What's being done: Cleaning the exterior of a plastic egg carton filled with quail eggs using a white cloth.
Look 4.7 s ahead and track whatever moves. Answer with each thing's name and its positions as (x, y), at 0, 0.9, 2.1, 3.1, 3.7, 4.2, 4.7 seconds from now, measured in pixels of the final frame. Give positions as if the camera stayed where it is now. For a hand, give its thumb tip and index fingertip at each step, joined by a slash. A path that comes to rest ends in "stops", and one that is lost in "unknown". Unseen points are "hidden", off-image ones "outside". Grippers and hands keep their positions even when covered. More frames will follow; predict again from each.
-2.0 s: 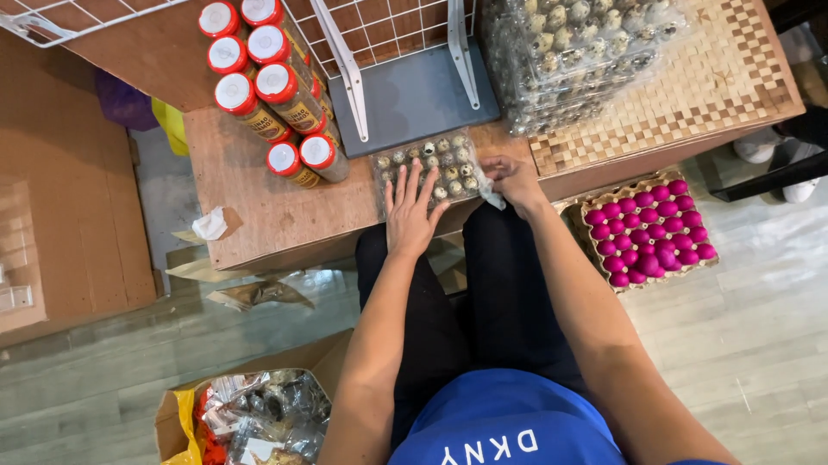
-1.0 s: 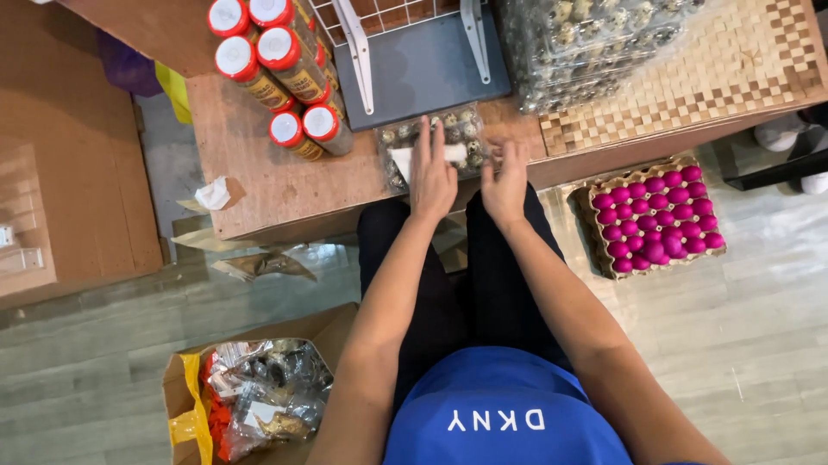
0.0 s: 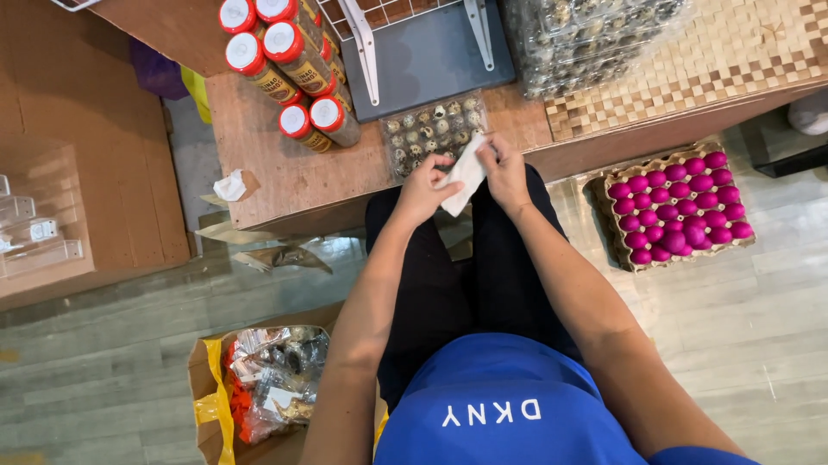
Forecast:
clear plastic quail egg carton: (436, 134) (438, 134) (433, 218) (435, 327) (432, 327) (422, 345) (445, 298)
white cloth: (464, 174) (448, 126) hidden (397, 297) (390, 292) (340, 360) (370, 289)
left hand: (466, 190)/(453, 159) (478, 145)/(476, 117) (357, 215)/(362, 206) (311, 337)/(398, 304) (313, 332)/(387, 294) (299, 336)/(402, 295) (340, 301)/(361, 269)
right hand: (480, 147)/(474, 145) (496, 133)/(504, 112) (461, 209)/(469, 172) (477, 305)/(475, 252) (473, 310)/(476, 254) (463, 318)/(459, 261) (495, 281)/(499, 231)

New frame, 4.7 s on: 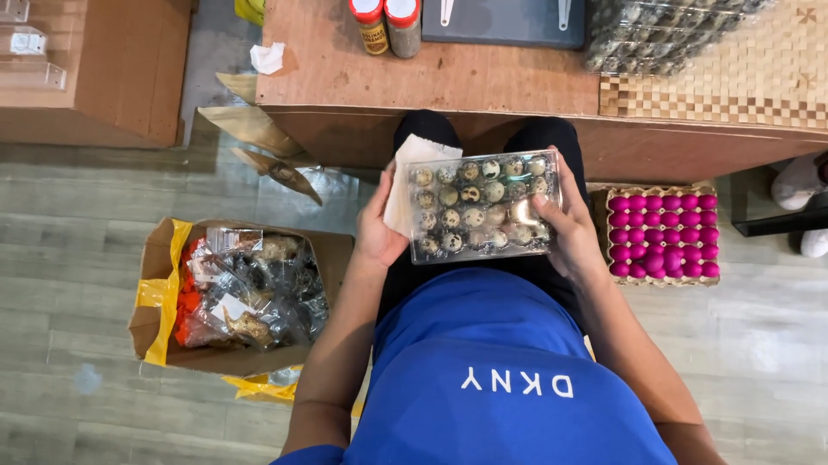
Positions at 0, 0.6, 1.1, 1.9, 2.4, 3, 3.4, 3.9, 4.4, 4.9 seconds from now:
clear plastic quail egg carton: (481, 207) (447, 231) (470, 208) (464, 218) (473, 207) (475, 206) (474, 183) stops
white cloth: (411, 174) (534, 194) (392, 225) (402, 234) (408, 239) (445, 236) (473, 234) (472, 239) (426, 252) (489, 253)
left hand: (382, 172)/(406, 154) (422, 169)/(486, 166) (372, 190)/(416, 180) (396, 178)/(464, 182) (395, 189)/(429, 193) (395, 182)/(442, 204) (391, 211)/(425, 223) (408, 212)/(431, 215) (417, 215)/(429, 212) (483, 234)/(486, 225)
right hand: (541, 196)/(557, 153) (498, 212)/(513, 161) (524, 195)/(543, 148) (512, 203)/(508, 185) (517, 192)/(519, 184) (525, 194)/(522, 173) (526, 181)/(526, 156) (520, 178)/(521, 155) (525, 177)/(522, 160) (522, 177)/(520, 163)

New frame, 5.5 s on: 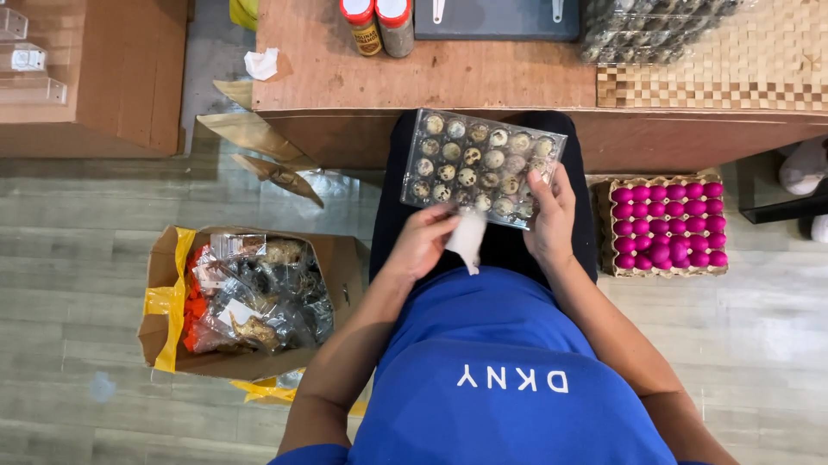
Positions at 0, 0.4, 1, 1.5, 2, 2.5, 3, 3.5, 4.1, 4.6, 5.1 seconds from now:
clear plastic quail egg carton: (483, 168) (478, 171) (468, 191) (473, 192) (472, 189) (460, 202) (478, 192) (474, 189) (501, 173) (566, 74) (566, 22)
white cloth: (467, 238) (422, 227) (397, 204) (445, 137) hidden hidden hidden (442, 241) (457, 227) (498, 155) (490, 99)
left hand: (461, 218)/(460, 204) (421, 207)/(418, 192) (400, 186)/(396, 164) (416, 172)/(418, 158) (434, 185)/(432, 168) (433, 190)/(431, 168) (421, 188)/(420, 171) (428, 191)/(430, 180) (426, 167)/(454, 165) (500, 78)/(497, 85) (490, 30)/(493, 32)
right hand: (535, 168)/(535, 163) (530, 171)/(528, 169) (520, 181)/(516, 176) (524, 183)/(515, 175) (522, 180)/(511, 170) (513, 183)/(504, 172) (528, 176)/(521, 166) (525, 174)/(517, 166) (548, 164)/(545, 155) (631, 42)/(638, 61) (614, 6)/outside

